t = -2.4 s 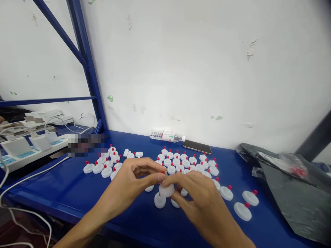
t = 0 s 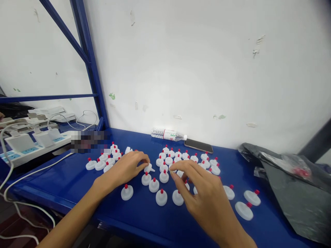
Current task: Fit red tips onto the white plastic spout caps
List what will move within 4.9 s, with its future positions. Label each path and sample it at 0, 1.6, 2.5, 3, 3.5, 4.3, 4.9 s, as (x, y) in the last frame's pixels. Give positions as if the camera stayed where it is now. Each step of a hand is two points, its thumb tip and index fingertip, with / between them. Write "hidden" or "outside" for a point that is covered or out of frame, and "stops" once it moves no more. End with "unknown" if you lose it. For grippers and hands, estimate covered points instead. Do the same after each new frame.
white plastic spout cap: (148, 167) (173, 176) (180, 173) (182, 173) (182, 174) (183, 170) (180, 169)
small red tip: hidden hidden (130, 151) hidden hidden (173, 181) (173, 181)
left hand: (148, 163)/(150, 166) (136, 150)/(140, 150) (127, 148)/(130, 151) (129, 151)/(131, 153) (149, 151)/(150, 151) (173, 184)/(179, 182) (177, 186)/(176, 156)
right hand: (177, 175)/(171, 174) (167, 181)/(164, 165) (170, 176)/(169, 158) (170, 178)/(168, 161) (172, 175)/(172, 168) (178, 167)/(187, 176) (178, 169)/(185, 181)

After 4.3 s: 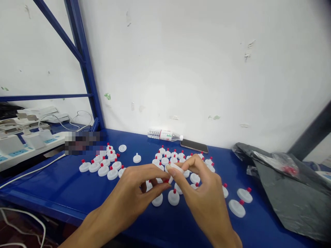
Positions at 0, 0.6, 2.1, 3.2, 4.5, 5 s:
white plastic spout cap: (175, 169) (175, 168) (169, 170) (173, 162) (174, 172) (173, 172)
small red tip: (168, 181) (167, 181) (169, 184) (160, 167) (160, 173) (158, 172)
left hand: (168, 184)/(174, 182) (172, 186)/(171, 157) (172, 188)/(172, 169) (161, 170)/(163, 169) (160, 176)/(162, 174) (161, 175)/(161, 174)
right hand: (173, 167)/(182, 176) (173, 169)/(179, 181) (161, 194)/(162, 169) (174, 168)/(173, 157) (171, 171)/(171, 181) (170, 172)/(168, 173)

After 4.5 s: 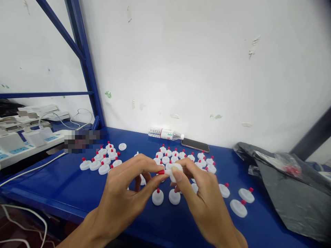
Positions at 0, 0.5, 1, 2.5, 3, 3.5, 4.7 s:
left hand: (161, 175)/(163, 173) (162, 175)/(162, 173) (161, 173)/(160, 175) (162, 175)/(161, 172) (162, 175)/(161, 173) (163, 175)/(161, 174) (166, 173)/(166, 180)
right hand: (172, 170)/(173, 181) (172, 172)/(169, 172) (169, 173)/(168, 165) (169, 174)/(168, 165) (168, 173)/(166, 164) (167, 175)/(166, 166) (167, 176)/(167, 163)

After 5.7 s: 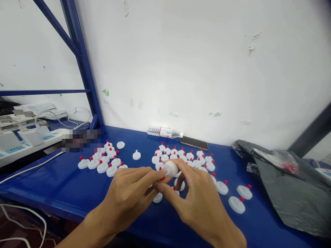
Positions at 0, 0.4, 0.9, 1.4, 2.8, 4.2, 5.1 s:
white plastic spout cap: (170, 169) (168, 173) (171, 172) (171, 171) (169, 174) stops
left hand: (160, 178)/(165, 174) (161, 181)/(167, 182) (165, 179)/(169, 176) (163, 177)/(168, 179) (162, 180)/(165, 186) (163, 181)/(167, 186) (163, 180)/(169, 185)
right hand: (158, 184)/(166, 179) (162, 187)/(165, 186) (166, 188)/(162, 173) (163, 187)/(159, 162) (160, 186)/(158, 176) (161, 187)/(158, 184) (161, 185)/(162, 186)

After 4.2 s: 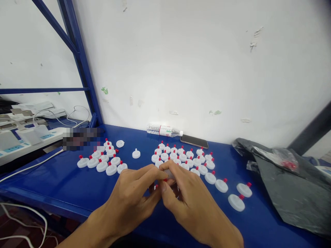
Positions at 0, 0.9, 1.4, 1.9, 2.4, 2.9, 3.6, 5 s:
small red tip: (165, 180) (165, 179) (166, 180) (167, 180) (165, 177) (163, 173) hidden hidden
left hand: (162, 179)/(166, 185) (162, 179)/(168, 183) (162, 179)/(168, 184) (162, 179)/(171, 183) (163, 181)/(174, 178) (159, 173)/(165, 173) (159, 175)/(159, 186) (162, 178)/(160, 189)
right hand: (160, 186)/(157, 183) (160, 183)/(160, 184) (160, 185)/(162, 186) (163, 184)/(162, 187) (162, 183)/(162, 187) (160, 178)/(161, 176) (158, 179)/(159, 177) (161, 178)/(161, 181)

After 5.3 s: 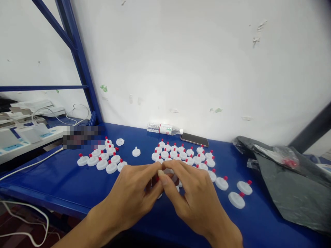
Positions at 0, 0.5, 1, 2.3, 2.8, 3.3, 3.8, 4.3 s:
left hand: (162, 174)/(161, 185) (163, 175)/(168, 182) (162, 175)/(164, 186) (161, 177)/(161, 189) (160, 178)/(158, 192) (161, 176)/(159, 190) (161, 176)/(160, 190) (162, 178)/(158, 193)

